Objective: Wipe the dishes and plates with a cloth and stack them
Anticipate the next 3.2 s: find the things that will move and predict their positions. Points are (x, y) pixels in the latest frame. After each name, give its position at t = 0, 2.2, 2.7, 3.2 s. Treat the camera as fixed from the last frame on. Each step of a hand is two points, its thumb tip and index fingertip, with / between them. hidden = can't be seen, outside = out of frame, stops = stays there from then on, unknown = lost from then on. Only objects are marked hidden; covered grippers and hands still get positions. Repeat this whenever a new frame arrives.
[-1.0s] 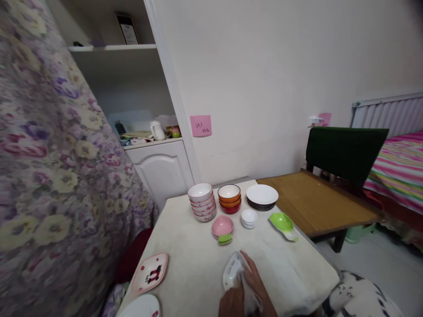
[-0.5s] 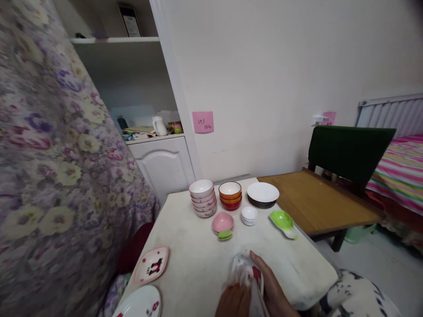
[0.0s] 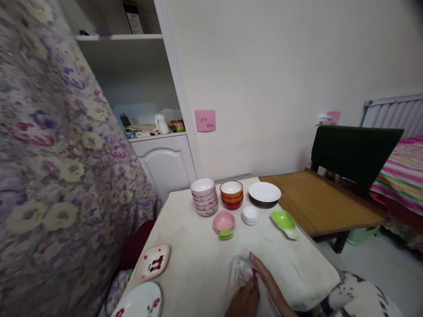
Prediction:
white square dish with red animal print: (245, 276) (254, 290) (247, 277) (243, 284)
left hand: (251, 299)/(255, 280) (239, 298)/(245, 287) unknown
right hand: (256, 268)/(251, 258) (250, 259)/(246, 266) (254, 254)/(245, 261) (250, 256)/(237, 266)

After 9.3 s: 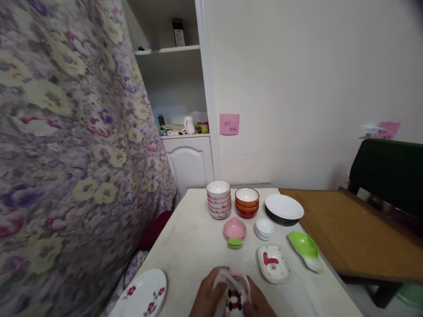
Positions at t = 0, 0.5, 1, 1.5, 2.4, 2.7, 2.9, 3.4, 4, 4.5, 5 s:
pink square dish with cat print: (235, 298) (242, 286) (243, 298) (243, 291) (240, 293) (238, 285) (241, 293) (242, 286) (240, 283) (240, 285) (243, 298)
white wiping cloth: (212, 276) (233, 275) (233, 282) (231, 281) (231, 279) (228, 280) (233, 280) (231, 279) (228, 278) (231, 283) (237, 290)
right hand: (243, 303)/(233, 277) (248, 296)/(239, 271) (247, 298)/(237, 280) (250, 303)/(239, 274) (248, 304)/(238, 275) (246, 292)/(241, 269) (247, 293)/(238, 274) (246, 291)/(239, 268) (247, 296)/(244, 267) (247, 294)/(244, 268) (250, 305)/(237, 282)

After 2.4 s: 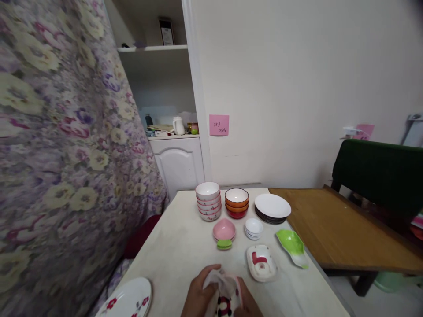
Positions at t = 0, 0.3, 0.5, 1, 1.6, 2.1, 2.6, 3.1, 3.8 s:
pink square dish with cat print: (226, 299) (224, 291) (227, 298) (228, 291) (226, 288) (226, 290) (229, 304) (228, 299) (228, 316)
white wiping cloth: (219, 284) (215, 285) (220, 285) (219, 284) (215, 284) (218, 288) (224, 296) (220, 289) (225, 305)
left hand: (216, 285)/(219, 269) (213, 284)/(214, 269) (217, 290)/(221, 271) (216, 281)/(217, 267) (215, 279)/(215, 267) (217, 284)/(218, 269) (219, 292)/(221, 292) (220, 284)/(222, 280) (220, 302)/(230, 276)
right hand: (234, 309)/(225, 280) (233, 297)/(229, 273) (233, 298)/(225, 278) (233, 295)/(227, 272) (234, 301)/(232, 271) (235, 299)/(232, 272) (237, 310)/(223, 287) (238, 303)/(228, 280) outside/(226, 302)

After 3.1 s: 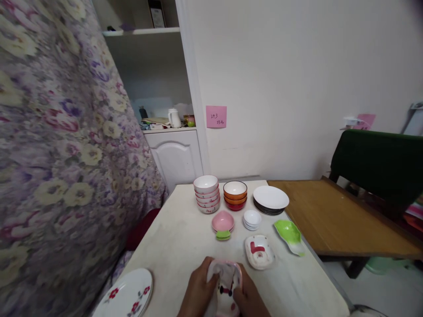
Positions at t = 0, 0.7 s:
pink square dish with cat print: (226, 287) (226, 303)
white wiping cloth: (218, 278) (223, 292)
left hand: (217, 274)/(220, 270) (218, 290)/(228, 265)
right hand: (235, 291)/(225, 269) (235, 304)/(224, 290)

